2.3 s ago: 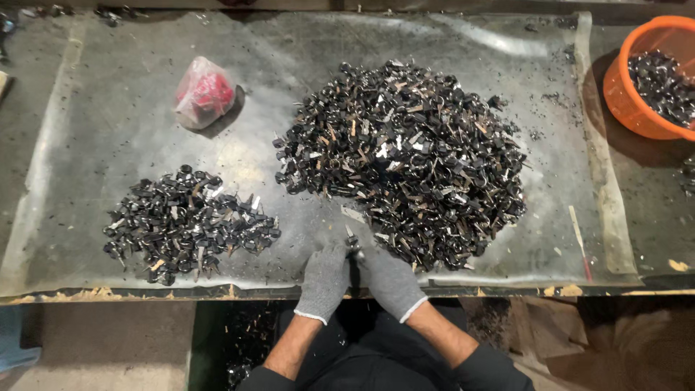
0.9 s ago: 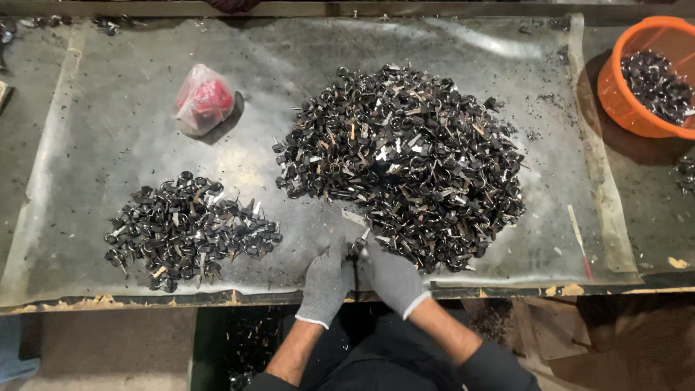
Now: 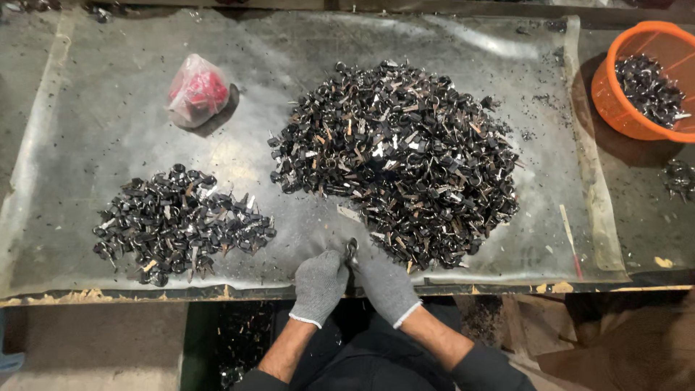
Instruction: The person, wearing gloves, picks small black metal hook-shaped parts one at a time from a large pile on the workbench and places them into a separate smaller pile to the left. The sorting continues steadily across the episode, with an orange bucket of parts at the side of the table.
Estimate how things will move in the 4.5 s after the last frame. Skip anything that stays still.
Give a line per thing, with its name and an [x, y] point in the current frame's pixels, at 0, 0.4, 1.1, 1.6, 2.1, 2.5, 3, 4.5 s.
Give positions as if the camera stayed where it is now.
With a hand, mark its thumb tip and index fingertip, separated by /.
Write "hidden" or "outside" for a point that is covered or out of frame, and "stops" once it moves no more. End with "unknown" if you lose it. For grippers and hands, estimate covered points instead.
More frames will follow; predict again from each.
left hand: [342, 264]/[339, 263] [345, 262]/[342, 265] [347, 253]/[345, 242] [340, 257]/[341, 251] [340, 256]/[343, 251] [336, 260]/[339, 251] [340, 260]/[343, 251] [344, 259]/[336, 259]
right hand: [359, 269]/[365, 242] [364, 263]/[369, 258] [363, 264]/[375, 257] [355, 266]/[363, 258] [363, 266]/[364, 255] [358, 267]/[364, 257] [361, 257]/[364, 245] [362, 276]/[361, 257]

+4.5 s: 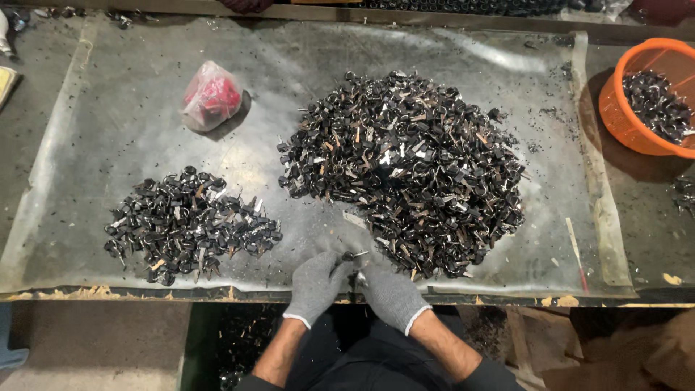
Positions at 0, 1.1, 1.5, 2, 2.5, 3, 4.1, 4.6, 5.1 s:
black-headed metal key: [349, 257] [351, 263] [353, 257] [355, 255] [357, 257] [357, 257] [276, 246] stops
black-headed metal key: hidden hidden hidden hidden hidden hidden hidden [335, 228] [351, 246]
left hand: [348, 265]/[340, 265] [341, 272]/[337, 271] [343, 273]/[339, 274] [343, 278]/[344, 272] [349, 277]/[348, 272] [347, 276]/[346, 274] [354, 255]/[359, 246] [338, 237]/[322, 222] [349, 267]/[342, 250]
right hand: [365, 283]/[365, 263] [362, 281]/[368, 258] [354, 273]/[360, 266] [366, 282]/[369, 267] [364, 278]/[371, 268] [357, 280]/[365, 266] [364, 282]/[365, 269] [359, 280]/[367, 263] [365, 276]/[376, 264]

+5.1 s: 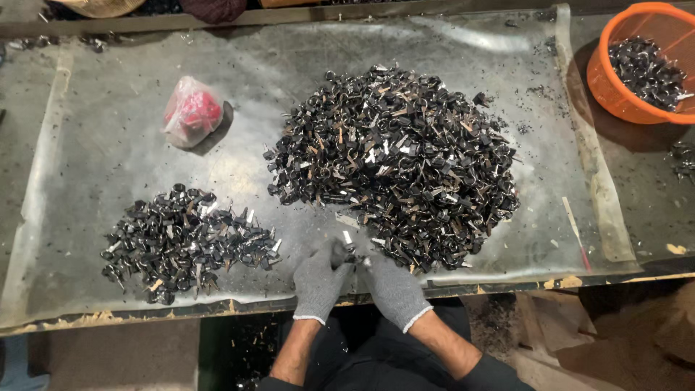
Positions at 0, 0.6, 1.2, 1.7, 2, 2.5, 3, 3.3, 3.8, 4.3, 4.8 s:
black-headed metal key: [350, 247] [345, 249] [353, 250] [357, 247] [355, 244] [356, 262] [356, 261] [349, 255] [354, 253] [352, 248] [359, 247]
left hand: [349, 267]/[341, 251] [345, 267]/[346, 261] [345, 268]/[349, 262] [341, 270]/[346, 255] [341, 271]/[351, 253] [348, 272]/[343, 268] [347, 273]/[347, 270] [345, 271]/[337, 271] [348, 266]/[345, 250] stops
right hand: [366, 275]/[376, 261] [360, 277]/[365, 252] [369, 267]/[370, 232] [367, 272]/[369, 234] [363, 268]/[364, 257] [375, 278]/[375, 262] [369, 271]/[374, 264] [367, 282]/[371, 266] [369, 271]/[380, 261] [376, 273]/[369, 238] [366, 271]/[372, 236]

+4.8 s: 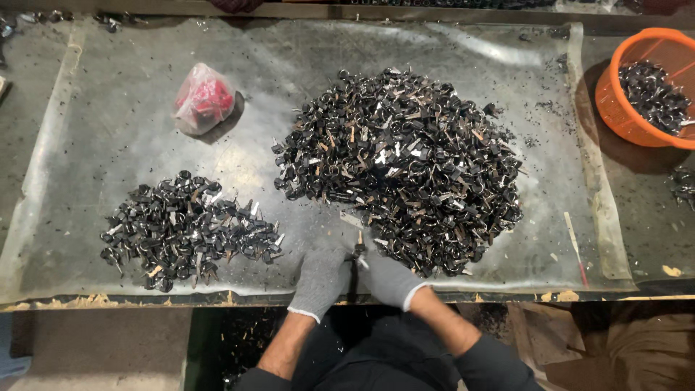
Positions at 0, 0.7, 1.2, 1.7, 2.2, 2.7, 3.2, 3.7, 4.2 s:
black-headed metal key: [359, 248] [360, 251] [359, 247] [353, 255] [354, 253] [281, 225] stops
left hand: [342, 267]/[346, 254] [346, 267]/[349, 258] [342, 270]/[347, 253] [346, 274]/[343, 269] [346, 267]/[341, 267] [371, 212]/[368, 202] [364, 218]/[360, 204] [344, 262]/[332, 234] [357, 265]/[346, 253]
right hand: [365, 272]/[373, 237] [366, 268]/[367, 265] [360, 275]/[364, 262] [363, 277]/[369, 269] [357, 272]/[364, 268] [364, 278]/[367, 258] [363, 280]/[366, 257] [357, 279]/[364, 269] [359, 286]/[360, 265]

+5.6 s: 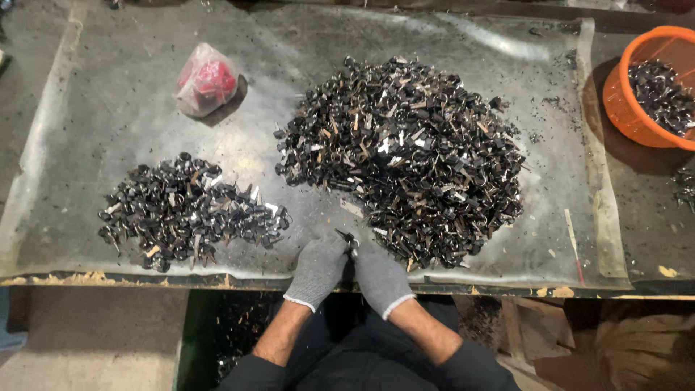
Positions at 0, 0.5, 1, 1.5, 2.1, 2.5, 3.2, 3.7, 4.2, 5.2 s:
black-headed metal key: [349, 238] [353, 243] [353, 236] [356, 240] [355, 250] [358, 242] hidden hidden hidden hidden
black-headed metal key: hidden hidden hidden hidden hidden hidden [364, 247] [355, 244] stops
small metal scraping blade: [354, 253] [356, 251] [352, 261] [357, 259] [360, 255] [361, 254] [355, 269] [358, 253] [358, 247] [361, 252]
left hand: [341, 255]/[342, 250] [343, 256]/[346, 251] [337, 256]/[342, 233] [340, 263]/[343, 253] [345, 262]/[343, 261] [346, 260]/[344, 262] [360, 246]/[359, 233] [343, 256]/[343, 248] [343, 257]/[344, 250] [344, 254]/[345, 239]
right hand: [361, 255]/[367, 237] [359, 253]/[365, 243] [359, 268]/[357, 248] [358, 268]/[361, 255] [367, 260]/[372, 253] [371, 259]/[374, 245] [352, 280]/[360, 266] [353, 265]/[362, 256] [374, 256]/[371, 246] [363, 260]/[362, 241]

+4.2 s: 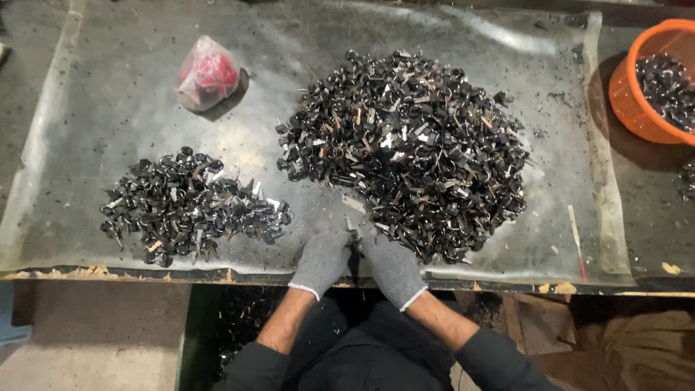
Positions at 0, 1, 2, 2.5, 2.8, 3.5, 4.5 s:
right hand: [375, 252]/[372, 242] [364, 255]/[364, 236] [365, 266]/[370, 255] [365, 257]/[370, 250] [366, 257]/[376, 251] [363, 255]/[374, 251] [368, 259]/[377, 243]

